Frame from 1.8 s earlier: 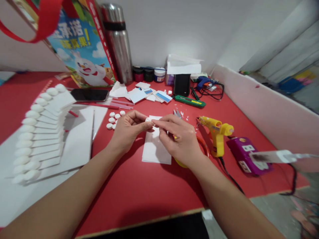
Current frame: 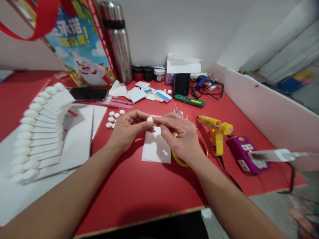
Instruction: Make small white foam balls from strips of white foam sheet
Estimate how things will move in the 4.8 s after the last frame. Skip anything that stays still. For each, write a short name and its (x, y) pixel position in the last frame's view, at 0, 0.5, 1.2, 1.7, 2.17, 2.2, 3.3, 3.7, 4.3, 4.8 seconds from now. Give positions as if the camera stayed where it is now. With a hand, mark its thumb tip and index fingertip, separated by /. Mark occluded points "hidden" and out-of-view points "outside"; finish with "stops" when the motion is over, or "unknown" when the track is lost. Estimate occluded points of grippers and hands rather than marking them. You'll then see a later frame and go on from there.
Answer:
left hand: (154, 123)/(150, 119) (156, 127)/(151, 122) (152, 120)/(149, 120) (153, 120)/(150, 121) (150, 119)/(150, 123) (150, 118)/(150, 123) (150, 116)/(149, 121) (151, 118)/(150, 122) (157, 127)/(156, 120) (157, 126)/(158, 115)
right hand: (164, 126)/(151, 123) (163, 128)/(150, 125) (162, 123)/(160, 116) (162, 119)/(168, 124) (165, 121)/(155, 114) (165, 122)/(154, 115) (160, 128)/(147, 118) (162, 123)/(152, 115) (157, 123)/(162, 121) (156, 124)/(163, 121)

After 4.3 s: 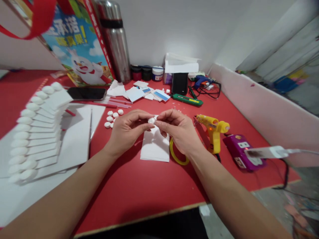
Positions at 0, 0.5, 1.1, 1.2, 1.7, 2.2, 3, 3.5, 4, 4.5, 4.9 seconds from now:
small white foam ball: (152, 121) (151, 120) (152, 122) (151, 122) (154, 120) (154, 121) (154, 123) (152, 120) (151, 119) (150, 118) (147, 114)
left hand: (155, 125)/(154, 119) (155, 125)/(156, 114) (155, 128)/(154, 107) (154, 127)/(154, 108) (153, 123)/(155, 119) (154, 123)/(156, 119) (154, 124)/(158, 122) (154, 123)/(153, 119) unknown
right hand: (155, 122)/(160, 119) (154, 123)/(161, 120) (153, 123)/(159, 121) (154, 122)/(159, 121) (154, 123)/(158, 119) (154, 124)/(156, 121) (154, 125)/(156, 122) (158, 118)/(162, 115) (141, 115)/(148, 124) (159, 112)/(160, 116) (161, 108)/(166, 123)

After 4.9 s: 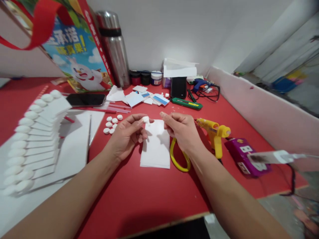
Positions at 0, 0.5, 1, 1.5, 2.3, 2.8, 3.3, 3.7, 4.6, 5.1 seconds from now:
small white foam ball: (146, 119) (143, 118) (143, 119) (149, 124) (149, 126) (149, 124) (145, 120) (142, 119) (145, 121) (145, 120)
yellow hot glue gun: (214, 132) (214, 132) (214, 132) (214, 132) (214, 132) (214, 132) (223, 125) (181, 123) (177, 129) (176, 130)
left hand: (146, 121)/(145, 118) (145, 119)/(141, 114) (143, 120)/(144, 114) (151, 127)/(151, 119) (151, 127)/(152, 121) (150, 124)/(150, 121) (147, 120)/(147, 117) (145, 119)/(142, 117) (147, 121)/(145, 119) (148, 121)/(144, 119)
right hand: (159, 114)/(165, 128) (147, 128)/(150, 131) (167, 109)/(171, 126) (154, 123)/(153, 124) (156, 122)/(155, 125) (218, 150)/(225, 148) (208, 130)/(211, 140) (172, 129)/(169, 137) (168, 134)/(167, 143) (166, 136)/(166, 143)

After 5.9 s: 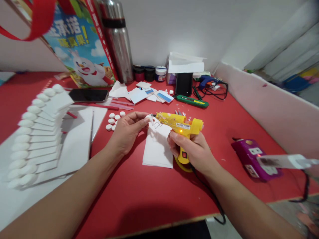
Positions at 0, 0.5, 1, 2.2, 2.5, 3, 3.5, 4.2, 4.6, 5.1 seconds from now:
yellow hot glue gun: (182, 129) (182, 129) (182, 129) (217, 124) stops
right hand: (170, 133)/(174, 146) (171, 134)/(175, 149) (172, 134)/(176, 149) (219, 137)/(220, 129) (165, 115)/(153, 110) (163, 120)/(154, 114) (165, 122)/(154, 119) (164, 122)/(152, 122) (166, 115)/(168, 106) (166, 124)/(166, 110)

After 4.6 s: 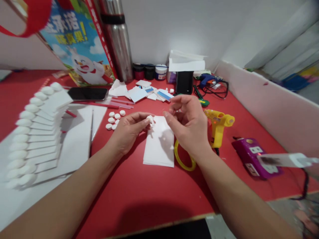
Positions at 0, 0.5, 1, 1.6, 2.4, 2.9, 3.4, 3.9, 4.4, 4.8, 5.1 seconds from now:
small white foam ball: (150, 119) (148, 117) (147, 114) (142, 112) (155, 121) (155, 134) (158, 140) (155, 137) (154, 135) (149, 128) (149, 127)
left hand: (152, 119)/(153, 117) (151, 118)/(152, 112) (148, 114)/(147, 114) (144, 115)/(142, 115) (158, 126)/(147, 97) (155, 133)/(164, 114) (156, 139)/(169, 115) (156, 138)/(170, 120) (153, 136)/(169, 114) (148, 127)/(161, 110) (147, 127)/(160, 110)
right hand: (167, 113)/(169, 105) (167, 123)/(166, 109) (160, 126)/(152, 112) (166, 120)/(156, 113) (156, 122)/(166, 94) (161, 116)/(165, 102) (165, 110)/(165, 115) (161, 113)/(158, 117) (172, 105)/(172, 108) (178, 97)/(183, 116) (182, 94)/(182, 115)

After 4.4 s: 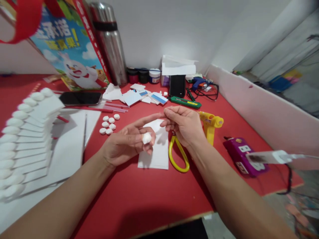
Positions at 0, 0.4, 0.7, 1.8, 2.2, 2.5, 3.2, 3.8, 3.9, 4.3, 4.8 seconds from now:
small white foam ball: (147, 138) (142, 131) (142, 131) (142, 130) (142, 130) (142, 130) (146, 135) (143, 135) (144, 136) (147, 126) (150, 127)
left hand: (145, 139)/(161, 118) (140, 131)/(153, 113) (140, 130)/(153, 113) (139, 130)/(153, 114) (140, 130)/(153, 114) (141, 130)/(154, 115) (144, 134)/(158, 119) (143, 133)/(156, 118) (143, 134)/(157, 118) (147, 129)/(150, 119) (152, 132)/(151, 122)
right hand: (164, 108)/(165, 111) (169, 100)/(175, 118) (172, 98)/(174, 118) (166, 106)/(164, 111) (160, 116)/(161, 107) (157, 116)/(159, 114) (158, 113)/(158, 112) (163, 108)/(162, 107) (156, 115)/(153, 111) (166, 107)/(165, 112) (154, 119)/(155, 119)

